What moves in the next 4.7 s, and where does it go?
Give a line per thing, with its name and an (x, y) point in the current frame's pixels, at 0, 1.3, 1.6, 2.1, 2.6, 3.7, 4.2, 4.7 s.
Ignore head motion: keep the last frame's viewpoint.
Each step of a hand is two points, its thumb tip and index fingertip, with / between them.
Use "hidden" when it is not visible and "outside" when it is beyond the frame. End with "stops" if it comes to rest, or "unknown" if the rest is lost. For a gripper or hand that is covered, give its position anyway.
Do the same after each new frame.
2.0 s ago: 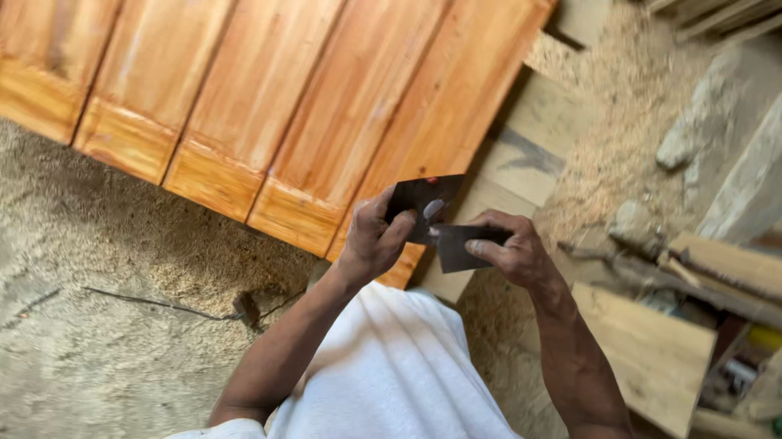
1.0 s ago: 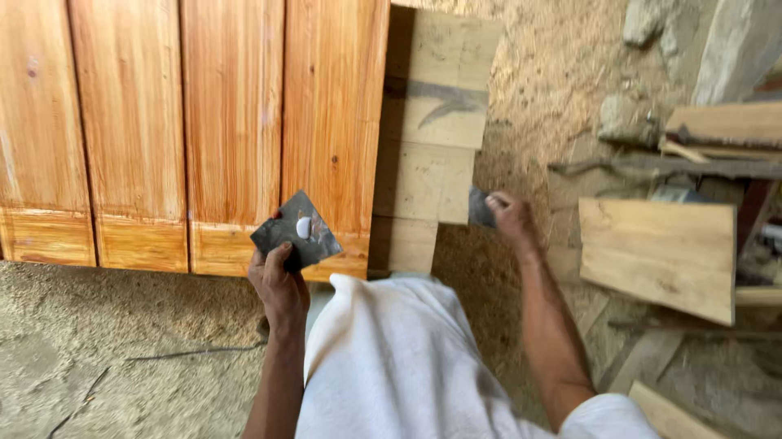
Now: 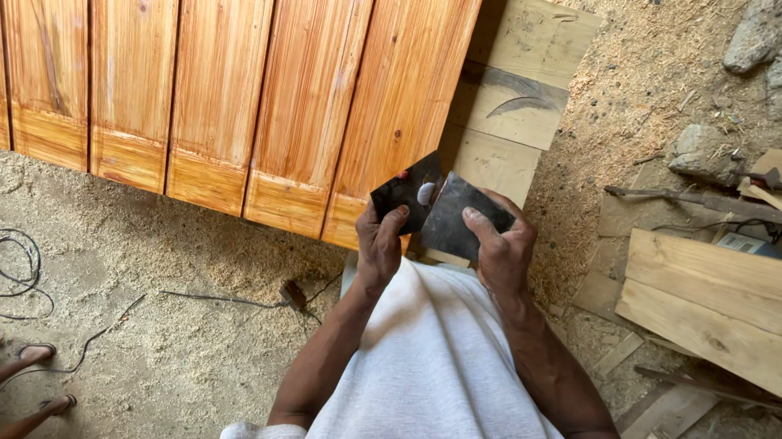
metal plate with putty blobs: (408, 194) (327, 211) (318, 204) (309, 222) (309, 229) (234, 216) (253, 221) (240, 213)
plain metal scraper blade: (466, 218) (539, 216) (509, 206) (517, 212) (519, 227) (606, 169) (549, 102) (537, 145)
left hand: (400, 208)/(403, 181) (314, 219)/(314, 202) (308, 217)/(306, 197) (298, 232)/(300, 220) (294, 235)/(297, 227) (225, 226)/(233, 217) (245, 227)/(245, 217) (229, 221)/(232, 216)
right hand: (470, 215)/(470, 196) (547, 199)/(550, 216) (501, 188)/(510, 192) (507, 187)/(514, 189) (507, 219)/(516, 216) (586, 138)/(598, 129) (552, 90)/(570, 78) (500, 184)/(515, 182)

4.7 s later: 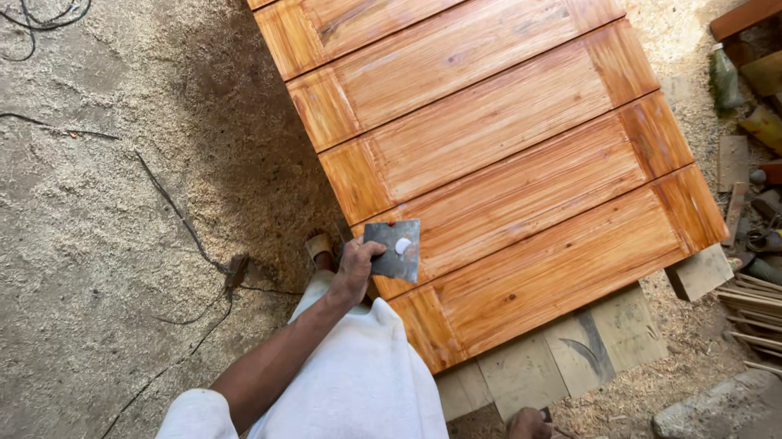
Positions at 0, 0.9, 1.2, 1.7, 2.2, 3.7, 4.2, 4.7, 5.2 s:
metal plate with putty blobs: (392, 250) (432, 239) (451, 229) (456, 218) (458, 212) (465, 216) (479, 209) (491, 226) (492, 229)
plain metal scraper blade: (601, 409) (541, 422) (587, 428) (522, 264) (488, 226) (496, 231) (534, 238) (563, 200) (561, 201)
left hand: (378, 246)/(382, 245) (422, 231)/(428, 232) (439, 226)/(445, 228) (443, 218)/(459, 209) (445, 209)/(465, 195) (454, 211)/(468, 214) (461, 197)/(479, 186) (480, 217)/(498, 212) (481, 221)/(494, 225)
right hand: (533, 393)/(541, 400) (560, 403)/(564, 407) (603, 421)/(601, 412) (519, 269)/(521, 252) (491, 231)/(482, 208) (498, 249)/(486, 235) (524, 246)/(521, 237) (553, 220)/(537, 207) (550, 223)/(534, 210)

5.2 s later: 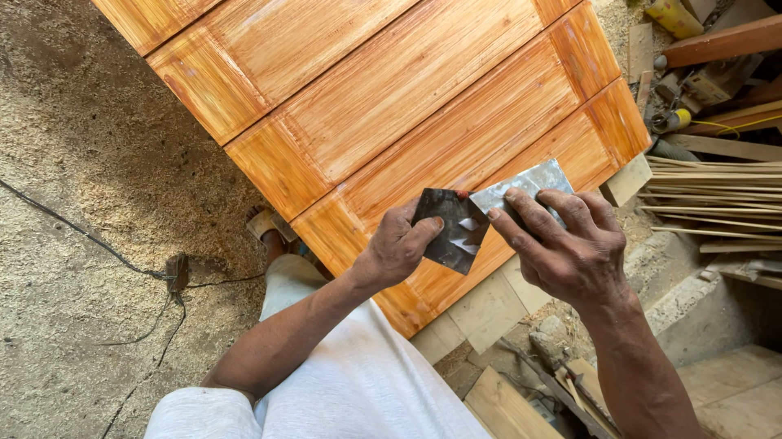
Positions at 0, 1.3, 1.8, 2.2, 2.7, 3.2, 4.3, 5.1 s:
metal plate with putty blobs: (451, 227) (439, 199) (442, 201) (441, 191) (435, 196) (422, 178) (422, 190) (431, 189)
plain metal scraper blade: (523, 195) (516, 214) (515, 216) (509, 211) (482, 215) (471, 201) (493, 220) (459, 226)
left hand: (439, 221)/(452, 220) (421, 191)/(426, 195) (424, 195)/(435, 202) (427, 189)/(441, 190) (418, 190)/(431, 184) (407, 178)/(418, 176) (407, 190)/(419, 186) (419, 197)/(430, 180)
right hand: (514, 220)/(496, 210) (514, 237)/(503, 229) (506, 241)/(492, 235) (498, 236)/(487, 233) (477, 231)/(468, 223) (461, 217)/(454, 210) (487, 244)/(483, 235) (460, 248)/(447, 239)

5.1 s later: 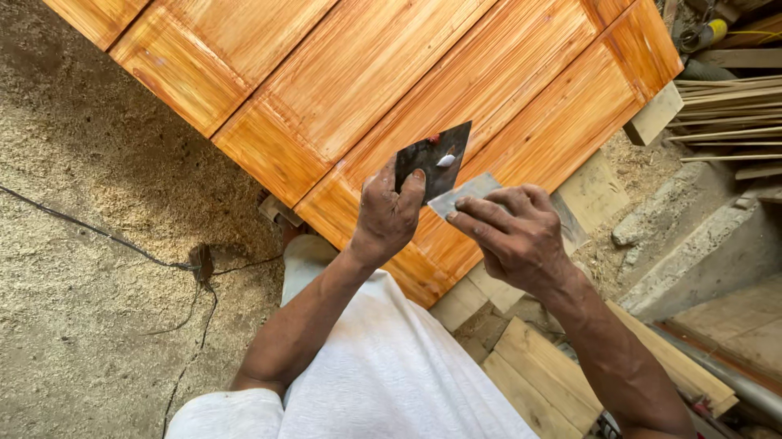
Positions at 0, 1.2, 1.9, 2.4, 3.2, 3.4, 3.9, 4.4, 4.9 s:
metal plate with putty blobs: (433, 161) (442, 159) (432, 137) (434, 147) (298, 143) (246, 135) (254, 117) (240, 97) (224, 72)
plain metal scraper blade: (467, 199) (529, 177) (536, 160) (521, 155) (465, 159) (423, 148) (319, 111) (307, 90) (272, 54)
left hand: (420, 172)/(430, 151) (419, 148)/(436, 148) (414, 143)/(430, 141) (415, 143)/(434, 131) (284, 152)/(289, 138) (234, 147)/(232, 129) (244, 130)/(251, 126) (230, 107)/(237, 95) (213, 83)/(223, 80)
right hand: (470, 223)/(455, 214) (524, 200)/(513, 201) (524, 193)/(513, 189) (506, 188)/(500, 183) (479, 151)/(475, 133) (431, 139)/(433, 121) (330, 120)/(321, 112) (320, 105)/(304, 99) (286, 76)/(261, 81)

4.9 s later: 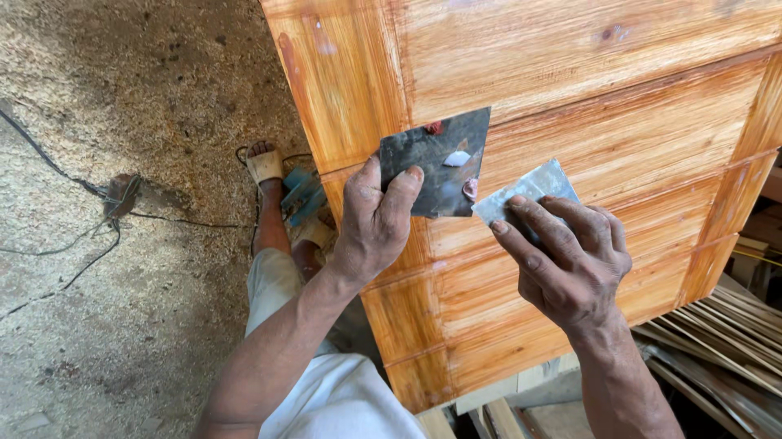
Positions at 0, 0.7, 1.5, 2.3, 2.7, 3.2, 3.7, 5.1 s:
metal plate with putty blobs: (434, 165) (353, 71) (368, 72) (368, 90) (356, 101) (357, 101) (359, 95) (347, 113)
plain metal scraper blade: (527, 200) (506, 80) (525, 75) (591, 60) (575, 63) (591, 72) (609, 64) (663, 50)
left hand: (413, 170)/(420, 167) (332, 90)/(336, 104) (347, 98)/(353, 92) (352, 108)/(350, 109) (343, 120)/(342, 100) (345, 122)/(338, 94) (343, 119)/(341, 94) (338, 121)/(319, 105)
right hand: (519, 228)/(494, 224) (519, 99)/(492, 85) (515, 111)/(493, 91) (596, 83)/(575, 73) (568, 101)/(544, 86) (588, 106)/(563, 97) (613, 93)/(584, 81) (649, 74)/(630, 62)

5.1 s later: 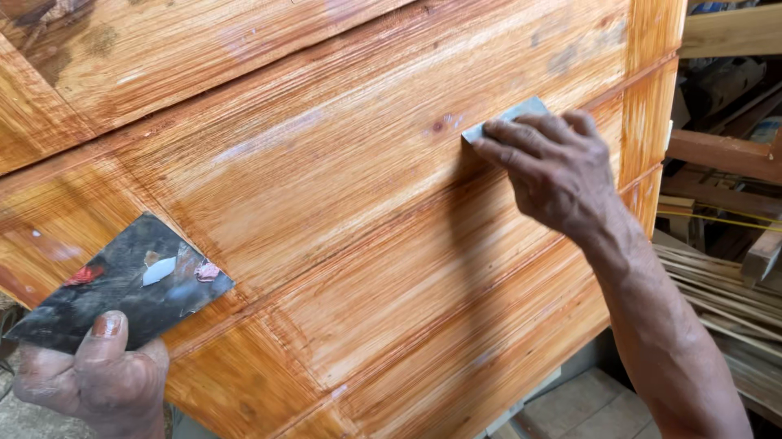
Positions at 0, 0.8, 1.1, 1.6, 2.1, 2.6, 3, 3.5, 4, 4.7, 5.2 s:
metal plate with putty blobs: (126, 290) (267, 284) (397, 288) (431, 342) (429, 372) outside (440, 432) (195, 304) (187, 251) (189, 243) (190, 258)
plain metal scraper blade: (506, 122) (561, 275) (540, 332) outside outside outside outside (539, 254) outside outside outside
left hand: (104, 315)/(77, 296) (234, 305)/(228, 263) (369, 306)/(373, 266) (398, 356)/(415, 307) (394, 389)/(415, 352) outside/(381, 416) outside/(418, 414) (160, 322)/(186, 282) (158, 263)/(190, 225) (165, 263)/(195, 221) (165, 264)/(185, 228)
right hand: (499, 148)/(476, 137) (578, 271)/(591, 248) (563, 337)/(566, 298) outside outside outside outside (560, 274)/(540, 262) outside outside outside

